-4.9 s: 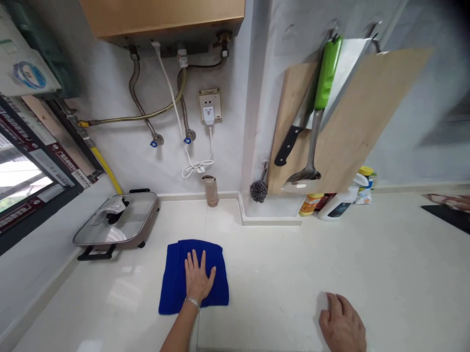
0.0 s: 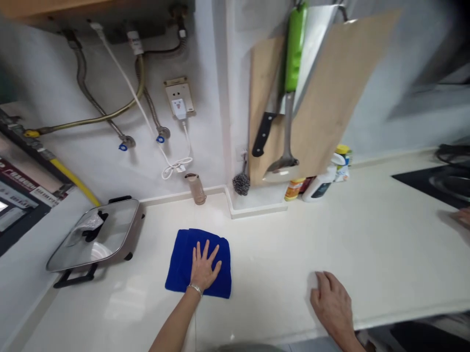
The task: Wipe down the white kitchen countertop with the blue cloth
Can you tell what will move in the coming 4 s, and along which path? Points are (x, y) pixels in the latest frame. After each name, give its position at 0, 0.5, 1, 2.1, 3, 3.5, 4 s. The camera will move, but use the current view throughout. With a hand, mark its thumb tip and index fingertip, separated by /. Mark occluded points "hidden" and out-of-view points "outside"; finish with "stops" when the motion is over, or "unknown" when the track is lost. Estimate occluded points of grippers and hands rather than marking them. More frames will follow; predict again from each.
blue cloth: (199, 262) (255, 283) (260, 299) outside (165, 246) (155, 233) (159, 243)
left hand: (218, 262)/(218, 245) (280, 295)/(279, 270) (286, 326)/(289, 298) outside/(173, 337) (178, 243)/(177, 231) (162, 228)/(161, 222) (170, 235)/(164, 228)

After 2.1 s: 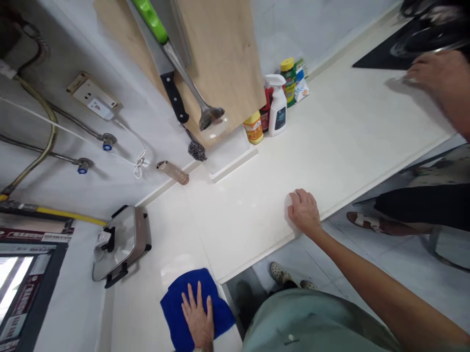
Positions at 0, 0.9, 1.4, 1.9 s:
blue cloth: (195, 309) (171, 231) (161, 225) (166, 231)
left hand: (206, 299)/(198, 283) (180, 224)/(176, 216) (164, 219)/(161, 215) (172, 221)/(165, 218)

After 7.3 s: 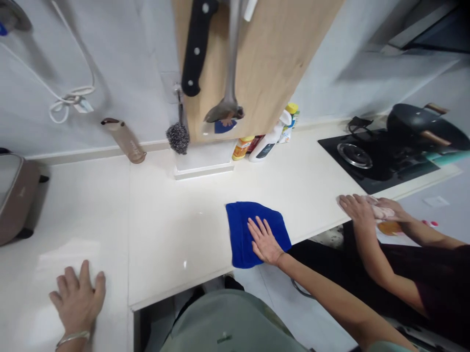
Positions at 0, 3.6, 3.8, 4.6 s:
blue cloth: (256, 233) (220, 202) (198, 205) (189, 205)
right hand: (254, 243)/(247, 224) (214, 208)/(207, 192) (189, 213)/(180, 198) (189, 207)/(177, 196)

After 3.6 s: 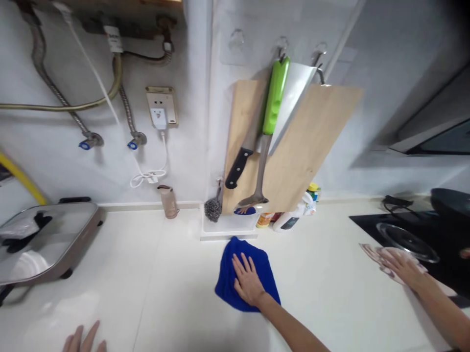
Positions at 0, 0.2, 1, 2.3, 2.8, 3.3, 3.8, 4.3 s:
blue cloth: (246, 275) (222, 273) (213, 271) (178, 327) (144, 286) (144, 244) (142, 238) (163, 280)
right hand: (238, 281)/(233, 259) (212, 282)/(205, 261) (213, 274)/(203, 258) (175, 345)/(164, 316) (139, 296)/(134, 277) (137, 247)/(139, 235) (135, 244)/(136, 231) (169, 260)/(166, 249)

